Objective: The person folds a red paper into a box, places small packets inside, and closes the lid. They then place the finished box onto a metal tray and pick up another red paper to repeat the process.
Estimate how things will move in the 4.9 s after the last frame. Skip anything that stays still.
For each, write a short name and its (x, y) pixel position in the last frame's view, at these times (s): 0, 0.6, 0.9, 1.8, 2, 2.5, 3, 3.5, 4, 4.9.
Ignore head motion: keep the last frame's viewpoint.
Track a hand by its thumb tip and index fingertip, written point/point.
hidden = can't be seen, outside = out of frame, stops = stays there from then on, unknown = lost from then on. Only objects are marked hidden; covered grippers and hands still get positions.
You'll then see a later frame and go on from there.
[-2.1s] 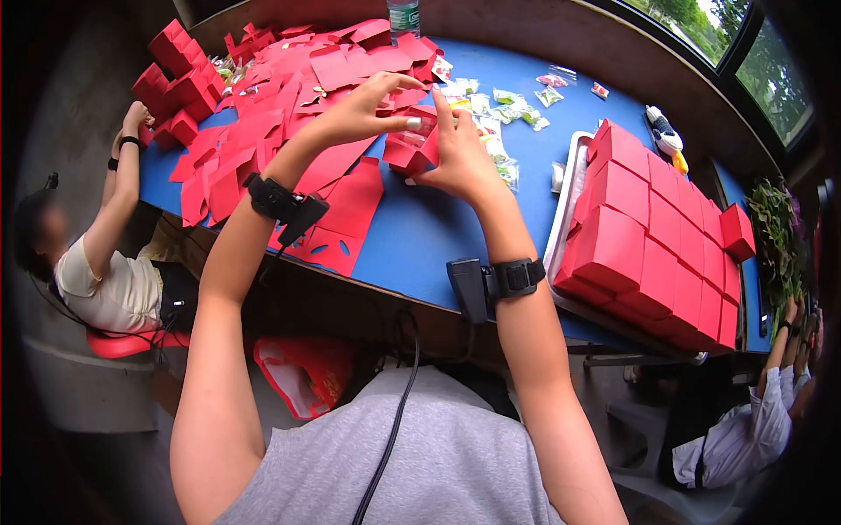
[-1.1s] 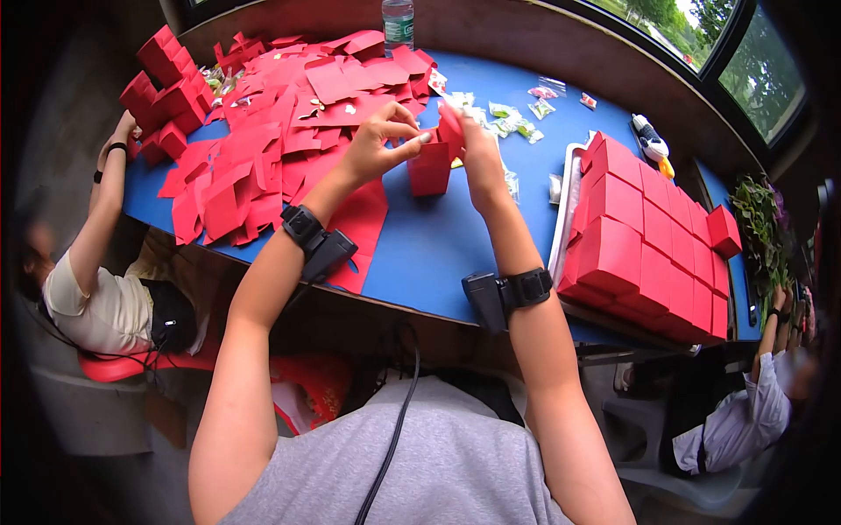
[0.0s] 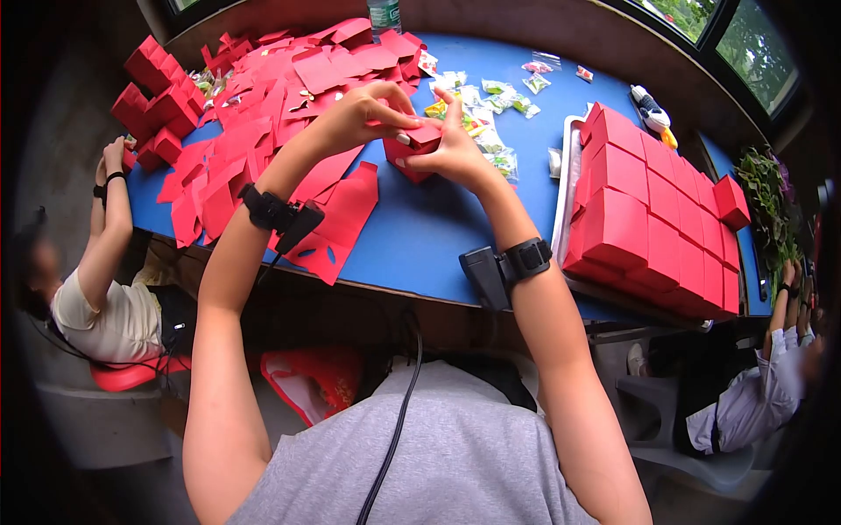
red paper box: (413, 148) (411, 147) (416, 148) (419, 129) (434, 125) (438, 127) (428, 133) (421, 141) (417, 151) (724, 186)
left hand: (401, 133)/(421, 124) (393, 132)/(396, 132) (377, 169)/(401, 142) (407, 153)/(415, 80) (424, 154)/(411, 69) (442, 155)/(434, 85) (431, 162)/(430, 78) (566, 208)/(585, 176) (403, 181)/(430, 91) (717, 205)/(723, 149)
right hand: (400, 163)/(439, 92) (403, 169)/(438, 88) (403, 168)/(438, 89) (436, 115)/(438, 97) (448, 106)/(427, 93) (462, 97)/(430, 97) (446, 101)/(422, 104) (431, 105)/(412, 116) (420, 112)/(408, 113) (412, 101)/(407, 109)

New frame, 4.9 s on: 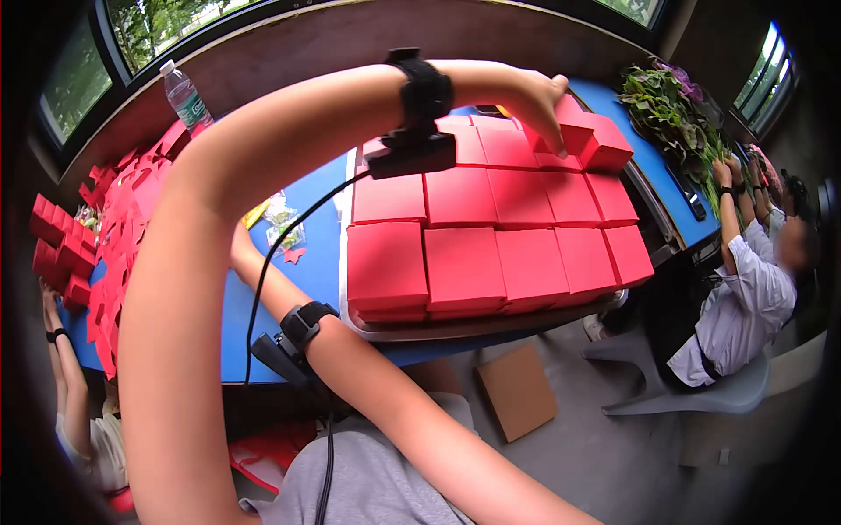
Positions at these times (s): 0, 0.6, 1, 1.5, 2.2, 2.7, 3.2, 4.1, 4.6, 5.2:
red paper sheet with gold emblem: hidden hidden hidden hidden hidden (152, 199) (140, 182) hidden hidden hidden
bunch of flat red paper blanks: hidden hidden hidden hidden hidden hidden hidden (151, 226) (132, 183) (126, 193)
left hand: (558, 158)/(555, 82) (467, 82)/(438, 50) (149, 191)/(137, 189) (157, 190)/(131, 192) (121, 185)/(118, 185) (171, 254)/(161, 209) (107, 178)/(111, 167) (173, 251)/(152, 221) (118, 183)/(116, 185) (118, 182)/(113, 165)
right hand: (199, 206)/(211, 207) (188, 230)/(193, 205) (218, 224)/(220, 214) (217, 227)/(219, 218) (213, 225)/(216, 218) (212, 228)/(215, 223) (186, 229)/(208, 168) (213, 227)/(222, 183) (211, 234)/(218, 192) (212, 235)/(219, 195)

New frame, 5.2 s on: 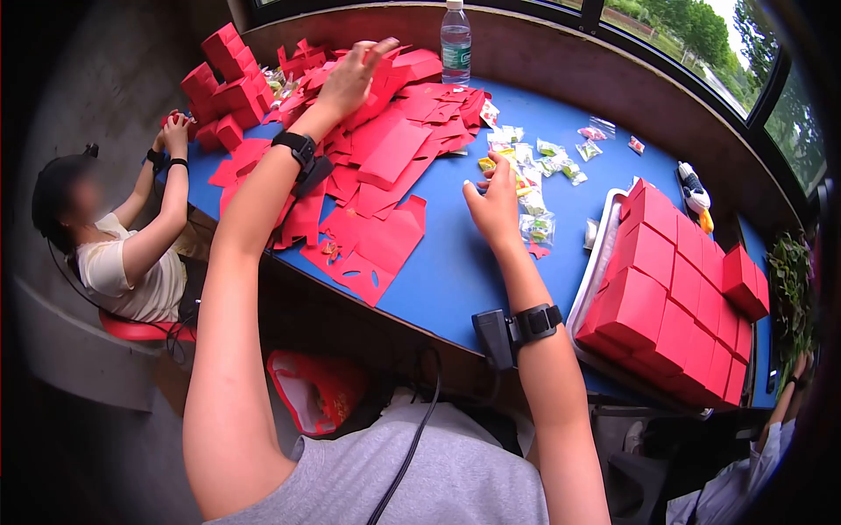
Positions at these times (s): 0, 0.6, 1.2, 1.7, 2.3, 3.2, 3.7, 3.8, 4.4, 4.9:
red paper box blank: hidden (356, 79) (451, 125) (392, 87) (390, 125) (515, 168) (502, 162) (498, 161) (481, 170) (477, 165)
flat red paper sheet: hidden (384, 83) (452, 171) (440, 111) hidden hidden hidden hidden hidden hidden
left hand: (373, 68)/(378, 49) (353, 60)/(343, 45) (440, 103)/(435, 95) (359, 68)/(361, 71) (379, 76)/(377, 74) (496, 183)/(523, 132) (495, 160)/(512, 134) (480, 155)/(497, 132) (477, 152)/(489, 132) (471, 148)/(473, 137)
right hand: (468, 184)/(491, 155) (465, 186)/(480, 162) (516, 145)/(495, 140) (476, 167)/(479, 149) (492, 150)/(471, 144) (545, 158)/(518, 141) (539, 148)/(497, 147) (520, 146)/(505, 152) (497, 173)/(517, 133) (496, 173)/(502, 157)

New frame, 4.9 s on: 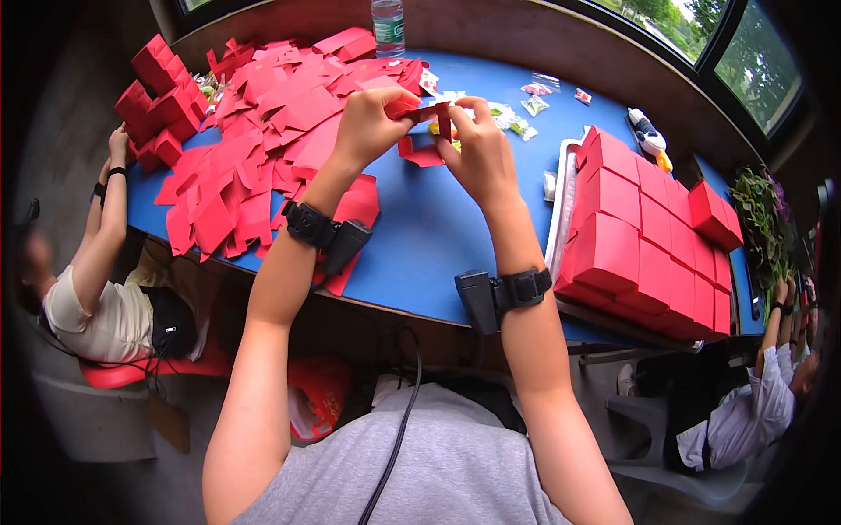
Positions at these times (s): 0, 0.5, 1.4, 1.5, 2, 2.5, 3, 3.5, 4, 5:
red paper box blank: (423, 131) (436, 119) (418, 125) (416, 128) (428, 149) (427, 151) (429, 152) (413, 140) (418, 146) (419, 157)
left hand: (415, 116)/(415, 104) (435, 136)/(445, 94) (401, 100)/(410, 110) (398, 101)/(412, 113) (435, 120)/(454, 113) (417, 125)/(423, 114) (432, 130)/(437, 136) (420, 121)/(424, 116) (413, 107)/(434, 96) (415, 131)/(409, 129)
right hand: (444, 137)/(448, 119) (460, 107)/(462, 106) (448, 125)/(442, 115) (449, 128)/(433, 119) (461, 125)/(446, 118) (457, 134)/(451, 116) (475, 121)/(462, 118) (431, 130)/(433, 115) (397, 149)/(428, 101) (408, 152)/(419, 117)

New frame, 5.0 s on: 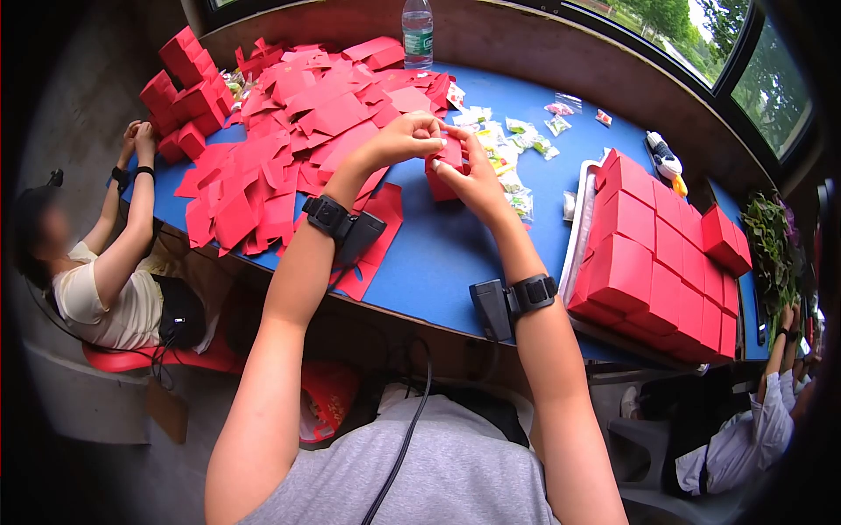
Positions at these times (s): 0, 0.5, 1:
red paper box blank: (445, 171) (444, 173) (476, 144)
left hand: (442, 145)/(437, 143) (443, 145)/(442, 137) (444, 117)/(447, 104)
right hand: (435, 165)/(447, 131) (434, 167)/(447, 133) (509, 121)/(480, 121)

